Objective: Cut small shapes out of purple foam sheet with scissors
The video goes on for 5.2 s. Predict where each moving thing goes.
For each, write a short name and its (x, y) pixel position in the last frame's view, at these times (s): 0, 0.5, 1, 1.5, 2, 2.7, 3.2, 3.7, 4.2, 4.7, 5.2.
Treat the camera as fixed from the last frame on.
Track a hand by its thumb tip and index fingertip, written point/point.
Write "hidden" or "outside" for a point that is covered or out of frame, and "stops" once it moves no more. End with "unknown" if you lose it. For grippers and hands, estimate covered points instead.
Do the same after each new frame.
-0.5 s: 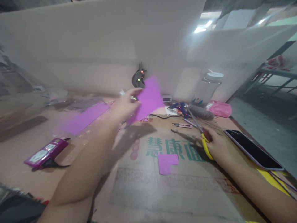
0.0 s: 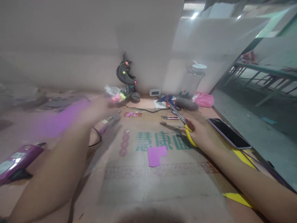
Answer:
scissors with yellow and red handles: (187, 126) (187, 126) (187, 136) (190, 131) (178, 144) (178, 144) (178, 145) (177, 148) stops
small purple foam piece: (157, 155) (159, 147) (163, 129) (169, 141) (152, 107) (151, 122) (151, 115) (154, 121) stops
left hand: (133, 116)/(128, 116) (157, 155)/(156, 150) (165, 127)/(163, 133) (161, 138)/(157, 143) (148, 116)/(144, 122) (154, 124)/(149, 127) (149, 118)/(148, 122) (155, 123)/(150, 127) stops
right hand: (180, 126)/(180, 119) (181, 127)/(184, 125) (173, 140)/(176, 130) (179, 133)/(181, 130) (174, 151)/(170, 147) unknown

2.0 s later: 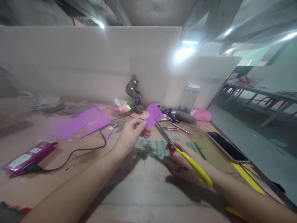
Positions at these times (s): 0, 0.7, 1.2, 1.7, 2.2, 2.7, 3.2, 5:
small purple foam piece: (154, 115) (153, 128) (152, 122) (155, 126) (155, 128) (154, 128) (155, 128) (159, 132)
left hand: (150, 122)/(146, 127) (154, 130)/(150, 133) (151, 124)/(149, 128) (155, 127)/(151, 132) (156, 129)/(152, 134) (155, 129)/(151, 133) (156, 129)/(152, 134) (158, 133)/(154, 136)

